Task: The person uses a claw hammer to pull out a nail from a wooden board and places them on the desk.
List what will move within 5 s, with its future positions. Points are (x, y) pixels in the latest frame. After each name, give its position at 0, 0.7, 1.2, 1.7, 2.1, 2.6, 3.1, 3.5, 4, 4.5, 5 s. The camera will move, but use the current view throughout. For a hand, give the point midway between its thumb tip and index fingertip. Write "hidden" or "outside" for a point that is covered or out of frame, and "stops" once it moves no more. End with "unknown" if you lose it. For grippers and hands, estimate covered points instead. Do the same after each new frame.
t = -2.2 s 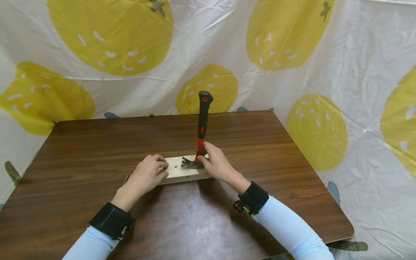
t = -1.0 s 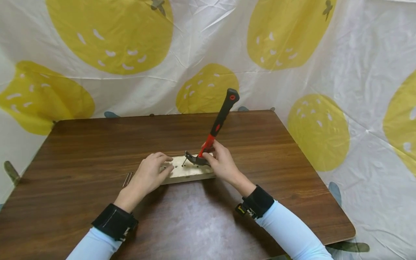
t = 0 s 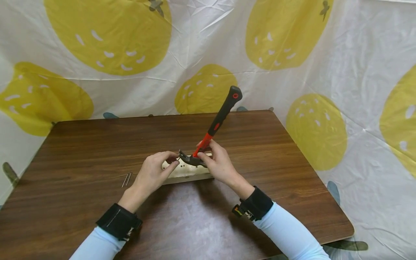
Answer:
red and black claw hammer: (214, 129) (212, 130) (211, 131) (214, 130) (216, 130) (216, 131) (218, 132) (217, 132) (211, 134) (208, 135) (206, 136)
metal nail: (178, 157) (177, 157) (174, 156) (156, 165) (143, 171) (137, 174) (127, 174) (121, 174) (117, 173) (116, 174) (115, 176)
metal nail: (129, 179) (129, 179) (129, 179) hidden hidden hidden hidden (123, 177) (119, 177) (118, 179) (118, 181)
left hand: (178, 158) (177, 158) (172, 155) (150, 162) (144, 173) (137, 175) (128, 178) (123, 178) (121, 179) (126, 174) (138, 168)

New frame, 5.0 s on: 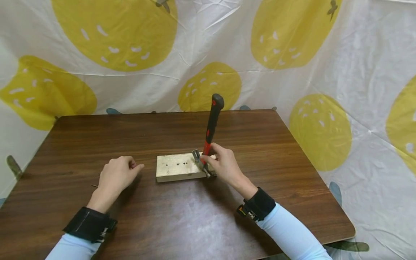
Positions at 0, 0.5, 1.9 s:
red and black claw hammer: (210, 134) (206, 136) (199, 133)
left hand: (141, 165) (168, 163) (192, 163)
right hand: (199, 154) (196, 154) (189, 156)

